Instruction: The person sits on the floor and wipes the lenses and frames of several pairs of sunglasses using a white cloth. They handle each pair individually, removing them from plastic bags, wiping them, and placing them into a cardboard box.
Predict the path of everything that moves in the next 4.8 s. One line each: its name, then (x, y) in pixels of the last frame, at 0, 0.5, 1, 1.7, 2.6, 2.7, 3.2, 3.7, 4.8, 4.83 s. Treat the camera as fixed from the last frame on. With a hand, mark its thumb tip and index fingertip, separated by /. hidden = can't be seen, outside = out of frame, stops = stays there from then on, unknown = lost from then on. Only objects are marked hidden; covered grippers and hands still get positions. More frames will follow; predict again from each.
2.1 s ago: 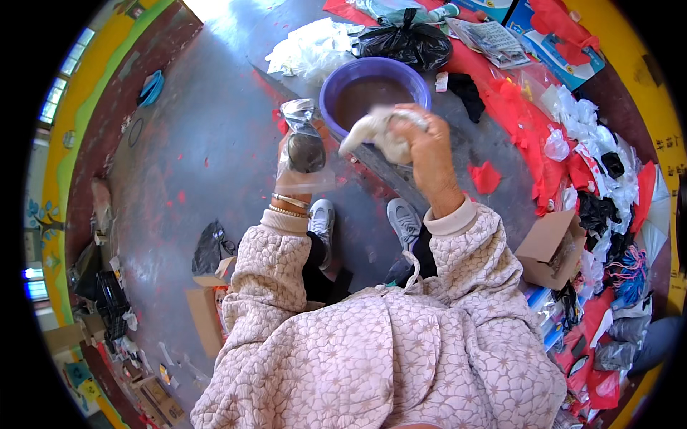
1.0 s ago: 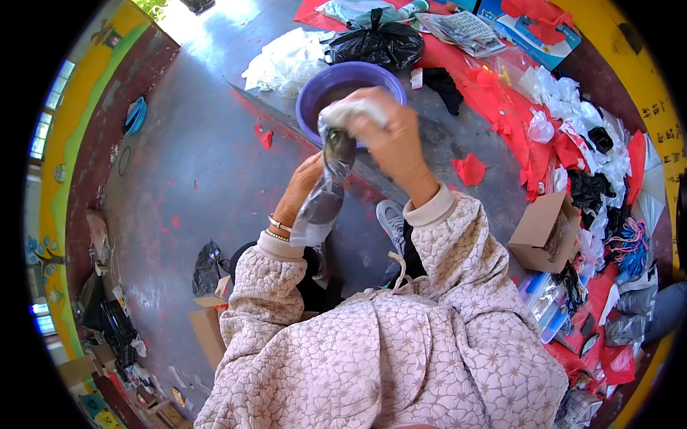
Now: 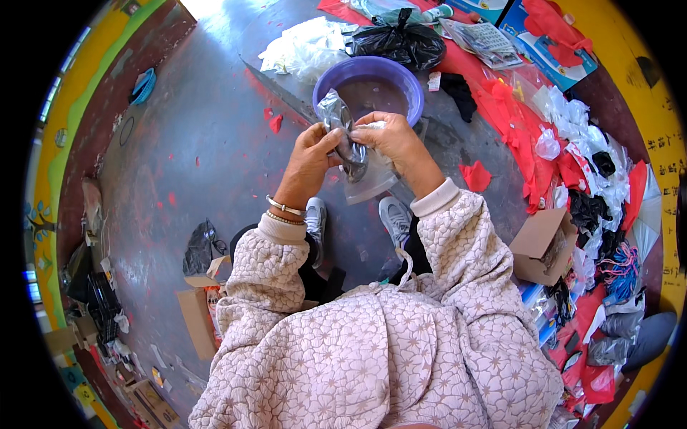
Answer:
sunglasses in a clear plastic bag: (348, 142) (353, 149) (357, 131) (349, 135) (344, 148) (347, 149) (343, 156) (328, 134) (330, 156) (330, 156)
white cloth: (378, 137) (380, 149) (383, 135) (372, 136) (393, 122) (382, 107) (358, 114) (393, 124) (344, 154) (344, 154)
left hand: (336, 128)/(345, 127) (326, 127)/(337, 132) (342, 135)/(354, 137) (341, 144)/(352, 155) (340, 143)/(351, 138) (343, 143)/(351, 135) (339, 148)/(347, 137) (328, 134)/(338, 125) (318, 121)/(311, 121) (318, 121)/(311, 121)
right hand: (353, 131)/(355, 129) (359, 124)/(357, 128) (370, 112)/(369, 115) (368, 102)/(367, 110) (380, 94)/(387, 101) (363, 104)/(370, 99) (355, 115)/(355, 111) (382, 98)/(386, 105) (334, 161)/(345, 159) (335, 162)/(344, 160)

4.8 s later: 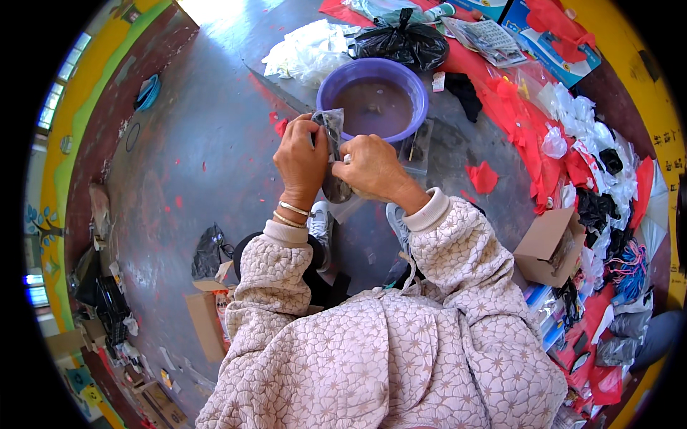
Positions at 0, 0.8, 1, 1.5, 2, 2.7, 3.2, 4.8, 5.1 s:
sunglasses in a clear plastic bag: (335, 161) (327, 159) (327, 157) (345, 183) (352, 169) (346, 173) (332, 164) (304, 143) (297, 145)
white cloth: (349, 159) (362, 182) (365, 188) (382, 167) (398, 146) (395, 102) (347, 134) (374, 187) (382, 167)
left hand: (321, 126)/(315, 126) (306, 124)/(327, 119) (307, 125)/(330, 121) (334, 137)/(353, 134) (343, 143)/(363, 145) (339, 148)/(348, 136) (320, 138)/(329, 129) (286, 127)/(293, 113) (281, 124)/(287, 108)
right hand: (339, 167)/(349, 165) (337, 160)/(346, 159) (333, 162)/(344, 163) (364, 118)/(368, 122) (384, 111)/(385, 115) (397, 93)/(392, 86) (348, 133)/(336, 120) (355, 155)/(357, 163) (362, 124)/(367, 143)

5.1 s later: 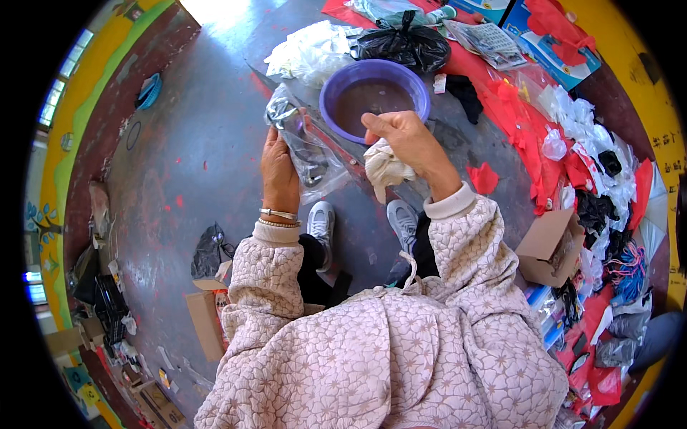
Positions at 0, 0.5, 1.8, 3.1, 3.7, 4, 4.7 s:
sunglasses in a clear plastic bag: (301, 144) (307, 146) (356, 163) (339, 117) (358, 136) (360, 145) (357, 173)
white cloth: (385, 166) (387, 156) (405, 164) (390, 148) (407, 148) (416, 151) (422, 135)
left hand: (284, 123)/(291, 108) (295, 127)/(301, 114) (311, 129)/(343, 131) (276, 127)/(297, 101) (320, 149)/(337, 134) (313, 150)/(341, 137) (352, 171)/(370, 144)
right hand: (366, 124)/(370, 143) (373, 113)/(372, 131) (378, 146)/(377, 148) (387, 109)/(382, 110) (397, 115)/(394, 114) (403, 114)/(399, 118) (417, 100)/(415, 100)

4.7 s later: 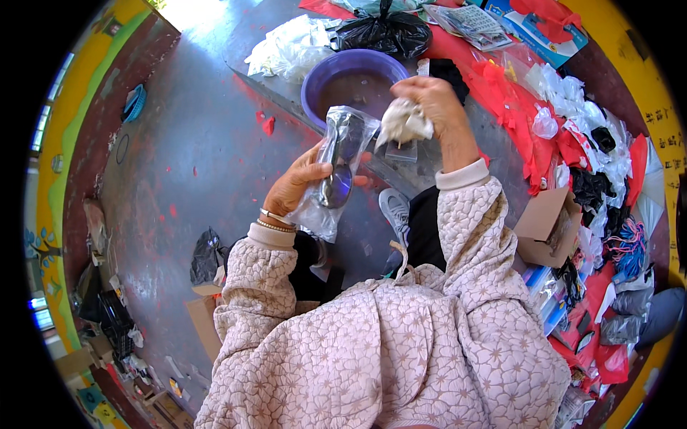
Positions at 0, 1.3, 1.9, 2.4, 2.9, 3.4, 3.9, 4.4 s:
sunglasses in a clear plastic bag: (339, 166) (338, 173) (326, 157) (328, 157) (282, 137) (291, 182) (289, 188) (295, 181)
white cloth: (405, 122) hidden (345, 113) (372, 145) (422, 95) (530, 191) (537, 223) (523, 230)
left hand: (332, 165)/(352, 136) (351, 175)/(345, 134) (318, 153)/(332, 126) (321, 159)/(329, 122) (275, 137)/(285, 110) (280, 194)/(297, 160) (279, 191)/(295, 162) (287, 181)/(299, 158)
right hand: (396, 87)/(394, 88) (337, 139)/(335, 136) (354, 113)/(356, 109) (348, 107)/(346, 112) (438, 72)/(426, 76) (542, 193)/(536, 175) (553, 223)/(546, 212) (539, 226)/(533, 220)

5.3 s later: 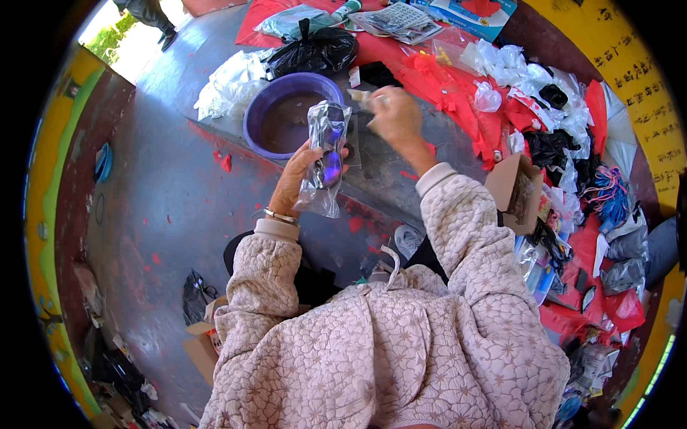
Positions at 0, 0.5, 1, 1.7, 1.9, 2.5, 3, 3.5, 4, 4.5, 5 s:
sunglasses in a clear plastic bag: (326, 153) (351, 140) (357, 155) (351, 163) (353, 179) (325, 153) (328, 158) (346, 151) (336, 155) (345, 163) (333, 182)
white cloth: (365, 101) (382, 152) (398, 160) (406, 118) (333, 136) (358, 151) (389, 128) (382, 164) (377, 169) (376, 118) (386, 147)
left hand: (321, 148)/(334, 133) (351, 149)/(349, 124) (363, 155)/(366, 138) (366, 167)/(359, 140) (372, 175)/(360, 140) (326, 139)/(324, 124) (325, 146)/(331, 130) (304, 132)/(333, 126) (330, 148)/(341, 148) (343, 165)/(353, 156) (318, 160)/(372, 177)
right hand: (372, 99)/(376, 95) (360, 130)/(365, 129) (379, 137)/(375, 137) (401, 103)/(402, 100) (352, 129)/(350, 127) (368, 152)/(368, 149) (384, 127)/(388, 128) (356, 141)/(354, 144) (355, 146)/(349, 151) (381, 109)/(381, 105) (365, 133)/(351, 117)

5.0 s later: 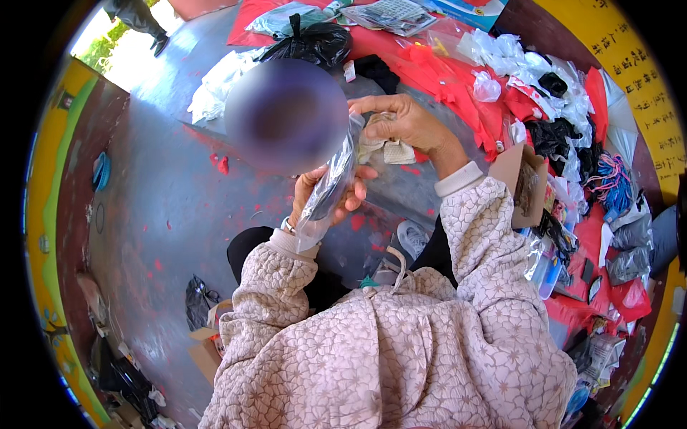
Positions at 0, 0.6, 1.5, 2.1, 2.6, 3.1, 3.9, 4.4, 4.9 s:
sunglasses in a clear plastic bag: (333, 180) (352, 170) (355, 150) (344, 145) (357, 123) (351, 147) (334, 149) (343, 175) (349, 167)
white cloth: (389, 142) (409, 146) (414, 109) (391, 149) (400, 134) (404, 142) (313, 175) (341, 167) (359, 120)
left hand: (317, 157)/(374, 174) (305, 155)/(340, 146) (323, 194)/(322, 148) (305, 169)/(330, 134) (315, 154)/(329, 136) (279, 136)/(331, 124) (312, 148)/(338, 134) (305, 146)/(345, 143) (349, 176)/(357, 147)
right hand: (366, 127)/(350, 111) (389, 115)/(390, 122) (413, 88)/(409, 87) (374, 106)/(367, 116) (394, 94)/(390, 100) (383, 101)/(377, 106) (313, 209)/(312, 204) (333, 145)/(334, 143) (364, 119)/(358, 110)

